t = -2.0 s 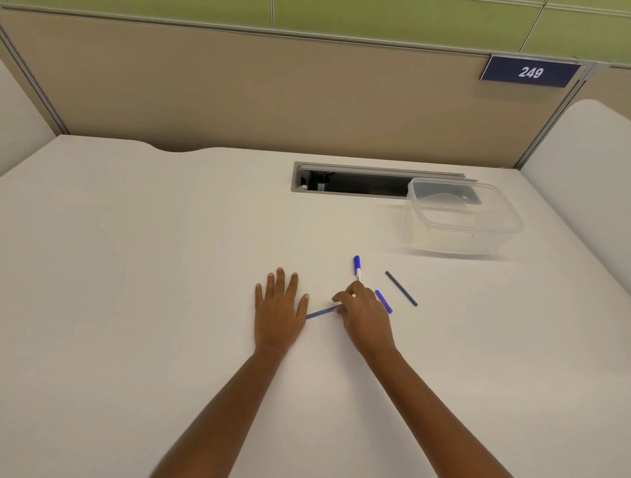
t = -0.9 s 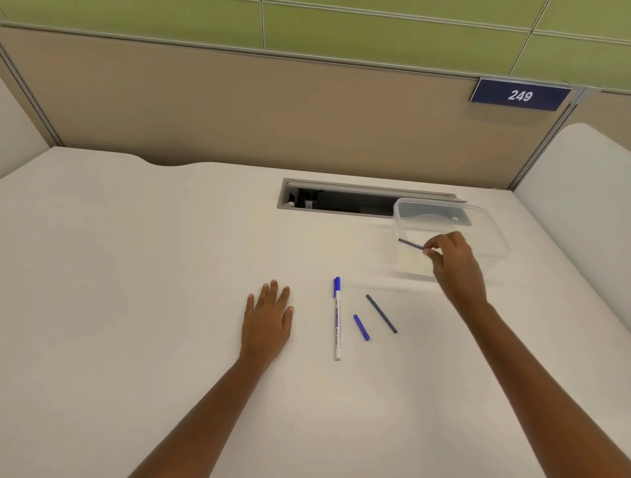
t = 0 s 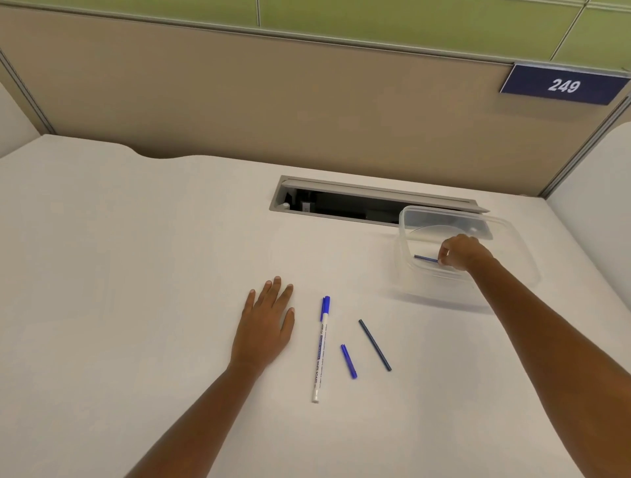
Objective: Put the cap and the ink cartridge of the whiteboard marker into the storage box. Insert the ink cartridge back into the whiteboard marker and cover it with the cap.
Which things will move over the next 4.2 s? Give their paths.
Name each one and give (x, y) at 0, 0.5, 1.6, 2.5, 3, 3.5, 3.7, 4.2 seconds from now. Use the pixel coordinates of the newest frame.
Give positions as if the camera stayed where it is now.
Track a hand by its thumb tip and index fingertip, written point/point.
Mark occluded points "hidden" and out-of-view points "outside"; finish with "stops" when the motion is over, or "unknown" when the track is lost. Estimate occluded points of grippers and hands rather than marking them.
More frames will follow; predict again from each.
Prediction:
dark blue ink cartridge: (375, 345) (375, 345) (375, 345) (375, 345) (373, 341) (366, 329) (360, 330) (359, 331)
white marker with blue tip cover: (321, 349) (321, 349) (314, 347) (256, 335) (259, 322) (273, 329) stops
left hand: (286, 310)/(287, 287) (287, 304)/(287, 276) (278, 346)/(277, 316) (272, 327)/(279, 335) (275, 316)/(279, 321) (287, 326)/(292, 326) stops
right hand: (441, 259)/(444, 257) (457, 219)/(452, 216) (317, 345)/(319, 340) (299, 344)/(293, 346) (375, 349)/(380, 350) (362, 340)/(358, 331) (355, 326)/(349, 326) (351, 329)/(349, 327)

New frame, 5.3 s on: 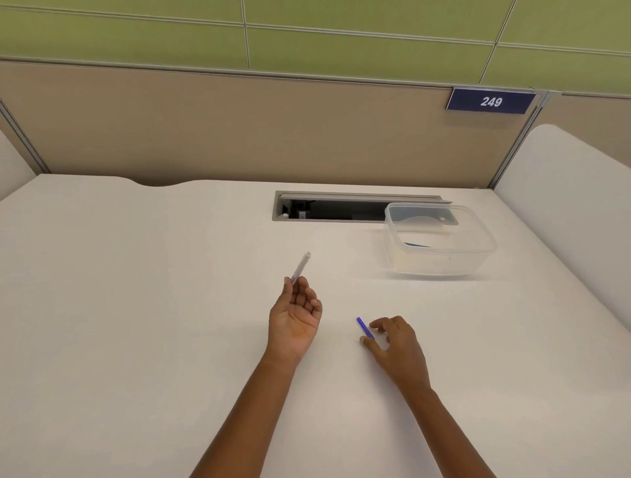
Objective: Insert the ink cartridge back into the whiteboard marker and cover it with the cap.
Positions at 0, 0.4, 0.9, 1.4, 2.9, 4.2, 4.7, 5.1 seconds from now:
white marker with blue tip cover: (295, 278) (303, 283) (307, 294) (307, 294) (311, 295) (294, 300) stops
small blue end cap: (367, 329) (366, 309) (361, 275) (364, 281) (366, 295) (351, 306) (347, 307) (345, 307)
left hand: (292, 279)/(302, 279) (299, 283)/(308, 285) (307, 288)/(314, 289) (309, 289)/(315, 291) (314, 291)/(322, 295) (342, 302)/(346, 306) (338, 302)/(342, 308) (335, 303)/(340, 307)
right hand: (365, 337)/(370, 329) (374, 315)/(372, 317) (374, 276)/(372, 270) (377, 284)/(374, 279) (371, 295)/(365, 294) (357, 302)/(353, 316) (351, 306)/(349, 322) (350, 302)/(345, 326)

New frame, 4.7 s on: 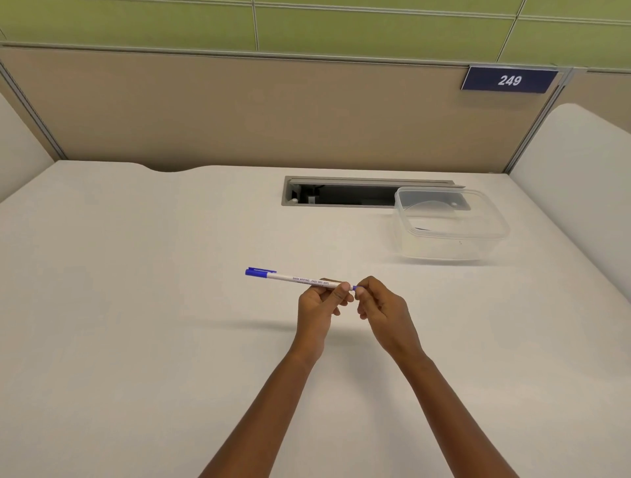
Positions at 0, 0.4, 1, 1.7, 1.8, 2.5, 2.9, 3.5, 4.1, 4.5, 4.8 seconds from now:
right hand: (358, 288)/(356, 302) (357, 283)/(353, 306) (357, 278)/(365, 302) (361, 278)/(363, 301) (358, 277)/(364, 303) (362, 273)/(366, 305) (362, 289)/(359, 293) (361, 278)/(360, 307) (363, 282)/(362, 305) (369, 275)/(354, 298) (360, 287)/(351, 293)

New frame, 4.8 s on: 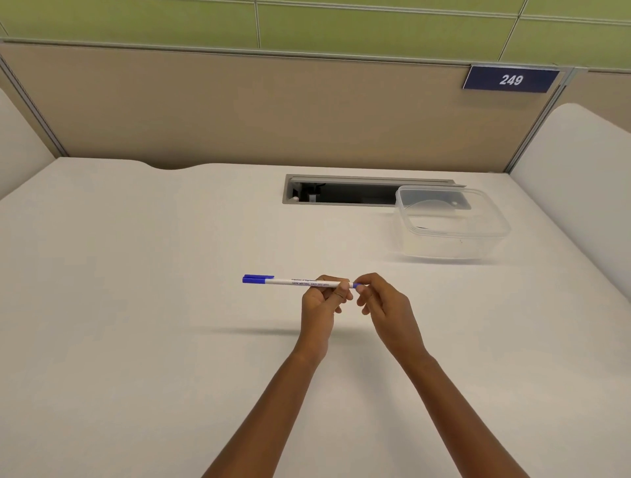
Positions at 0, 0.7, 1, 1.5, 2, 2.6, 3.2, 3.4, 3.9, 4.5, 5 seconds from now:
left hand: (344, 282)/(350, 288) (348, 289)/(351, 295) (343, 288)/(349, 295) (350, 289)/(353, 295) (346, 286)/(349, 294) (350, 288)/(354, 297) (351, 286)/(356, 293) (348, 288)/(353, 296) (357, 293)/(362, 297) (347, 290)/(352, 296) (354, 291)/(356, 299)
right hand: (361, 285)/(352, 291) (357, 284)/(364, 304) (362, 283)/(351, 296) (361, 285)/(358, 309) (370, 284)/(355, 295) (358, 294)/(356, 307) (371, 284)/(360, 307) (361, 293)/(354, 296) (366, 294)/(363, 313) (366, 297)/(356, 296) (364, 296)/(359, 309)

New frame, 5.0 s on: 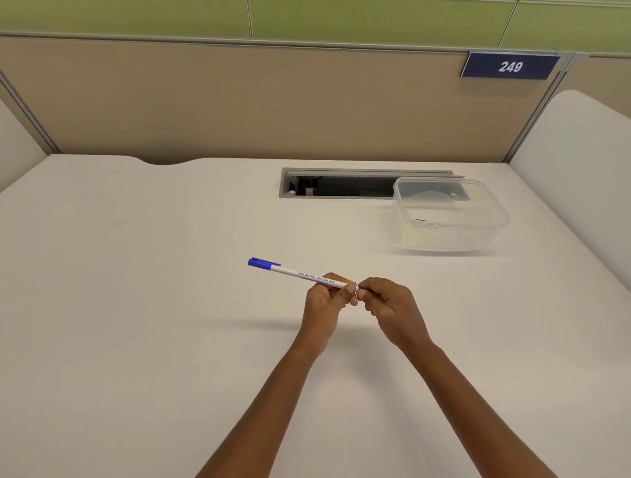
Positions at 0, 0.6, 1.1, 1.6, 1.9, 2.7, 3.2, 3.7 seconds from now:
white marker with blue tip cover: (302, 275) (302, 277) (301, 280) (314, 274) (327, 283) (342, 271) (341, 277) (343, 279)
small blue end cap: (358, 289) hidden hidden (356, 306) (350, 327) (348, 309) (345, 314) (344, 315)
left hand: (352, 285)/(353, 293) (354, 280)/(354, 287) (351, 291)/(352, 299) (348, 289)/(353, 305) (347, 305)/(349, 322) (309, 281)/(295, 256) (304, 284)/(290, 261) (302, 284)/(290, 262)
right hand: (361, 290)/(356, 303) (360, 280)/(357, 291) (358, 292)/(359, 310) (354, 265)/(350, 290) (332, 288)/(334, 301) (345, 281)/(347, 287) (347, 287)/(348, 289) (348, 282)/(356, 287)

